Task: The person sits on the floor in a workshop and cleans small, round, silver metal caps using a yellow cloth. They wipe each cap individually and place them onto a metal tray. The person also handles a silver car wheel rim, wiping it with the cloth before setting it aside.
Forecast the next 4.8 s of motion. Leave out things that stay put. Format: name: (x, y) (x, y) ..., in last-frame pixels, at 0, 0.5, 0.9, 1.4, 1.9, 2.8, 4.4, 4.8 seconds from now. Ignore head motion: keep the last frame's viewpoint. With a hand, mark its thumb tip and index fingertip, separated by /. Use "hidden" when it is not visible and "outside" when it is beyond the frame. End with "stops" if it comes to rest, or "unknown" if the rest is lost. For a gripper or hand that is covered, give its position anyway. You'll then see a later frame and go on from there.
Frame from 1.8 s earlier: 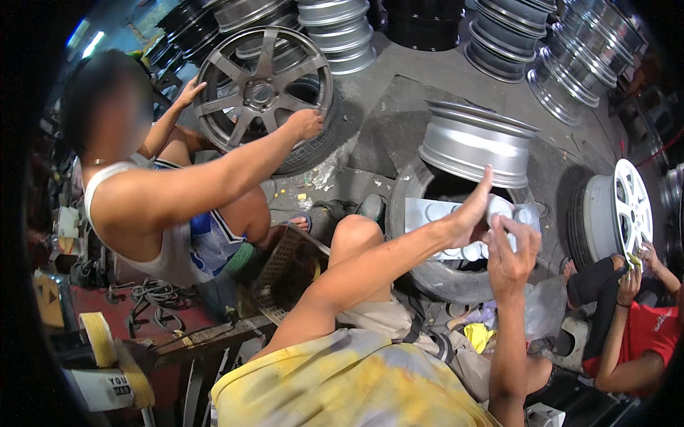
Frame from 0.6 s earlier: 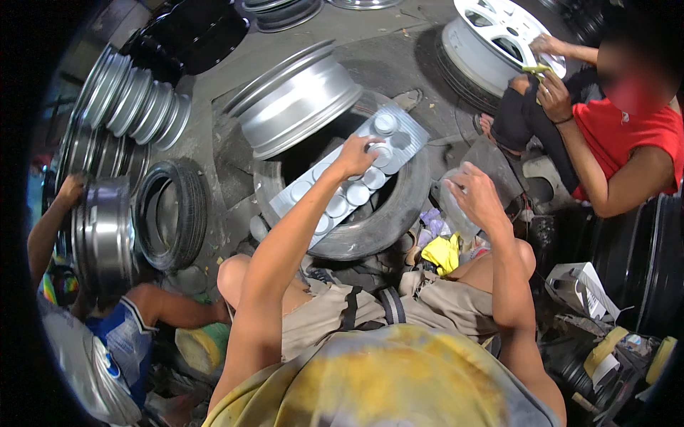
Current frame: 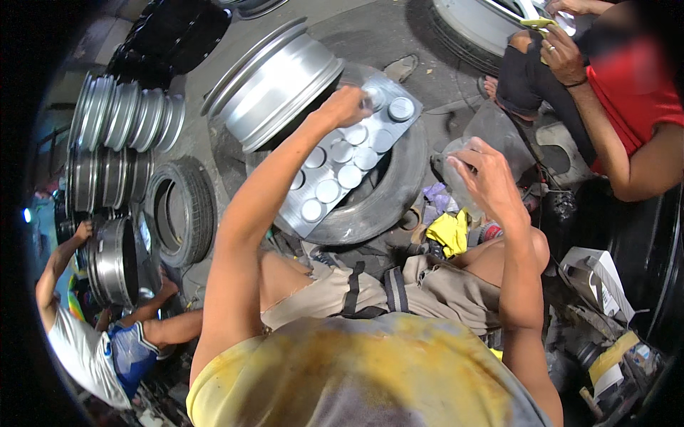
small round silver cap: (312, 210) (312, 210) (315, 201) (266, 246) (275, 214) (205, 251) (262, 234) (246, 227)
left hand: (369, 113)/(367, 106) (324, 221)/(319, 191) (333, 161)/(343, 162) (326, 156)/(367, 166) (302, 140)/(344, 152) (255, 164)/(284, 171) (323, 150)/(339, 160) (304, 148)/(322, 156)
right hand: (457, 162)/(457, 156) (436, 155)/(436, 149) (407, 176)/(412, 168) (367, 182)/(362, 162) (340, 204)/(327, 184) (307, 220)/(282, 203) (324, 204)/(307, 185) (312, 208)/(303, 190)

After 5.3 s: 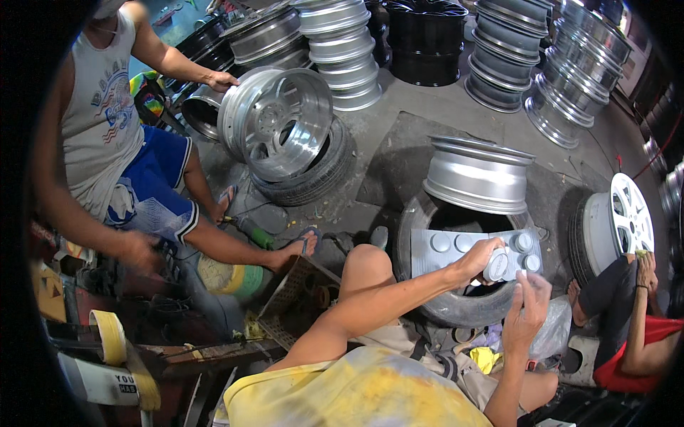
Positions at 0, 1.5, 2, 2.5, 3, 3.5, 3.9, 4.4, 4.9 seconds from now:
small round silver cap: (496, 264) (491, 266) (493, 269) (492, 267) (492, 271) (525, 264) (516, 260) (512, 264) (513, 257)
small piece of sandpaper: hidden hidden hidden hidden hidden (542, 274) (537, 258) (533, 259) (529, 260)
left hand: (500, 243)/(505, 258) (497, 237)/(500, 258) (495, 231)/(497, 260) (493, 229)/(494, 259) (500, 233)/(499, 258) (520, 281)/(523, 265) (516, 272)/(509, 266) (512, 274)/(507, 267) (516, 266)/(509, 266)
right hand: (513, 290)/(514, 275) (513, 274)/(520, 261) (505, 271)/(509, 258) (504, 270)/(508, 261) (504, 274)/(509, 263) (534, 270)/(533, 263) stops

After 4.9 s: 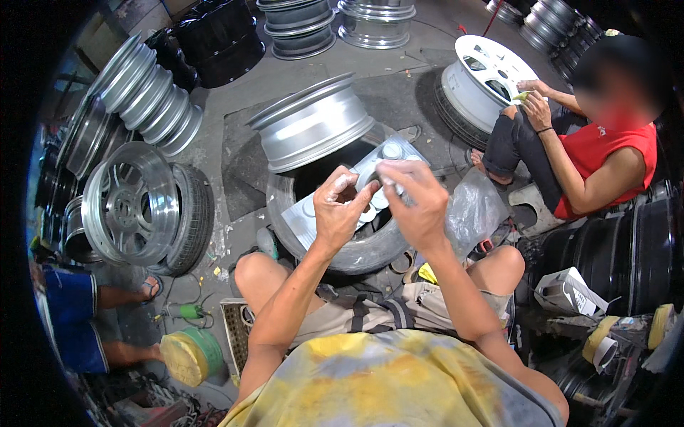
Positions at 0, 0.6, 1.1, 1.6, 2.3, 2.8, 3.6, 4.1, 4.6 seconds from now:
small round silver cap: (367, 178) (372, 178) (371, 184) (376, 184) (378, 171) (378, 177) (370, 189) (369, 183) (371, 192)
small piece of sandpaper: (383, 171) (398, 169) (396, 172) (394, 176) (399, 171) (397, 163) hidden hidden hidden
left hand: (376, 185)/(369, 189) (377, 184)/(370, 188) (375, 193)/(368, 194) (381, 199)/(371, 196) (383, 184)/(376, 177) (380, 186)/(373, 187) (382, 194)/(371, 192) (375, 190)/(370, 188) (379, 201)/(372, 195)
right hand: (390, 180)/(387, 166) (389, 176)/(388, 168) (385, 190)/(383, 178) (397, 188)/(396, 178) (403, 177)/(399, 171) (396, 174)/(393, 163) (386, 184)/(381, 174) (384, 186)/(382, 173) (388, 195)/(388, 181)

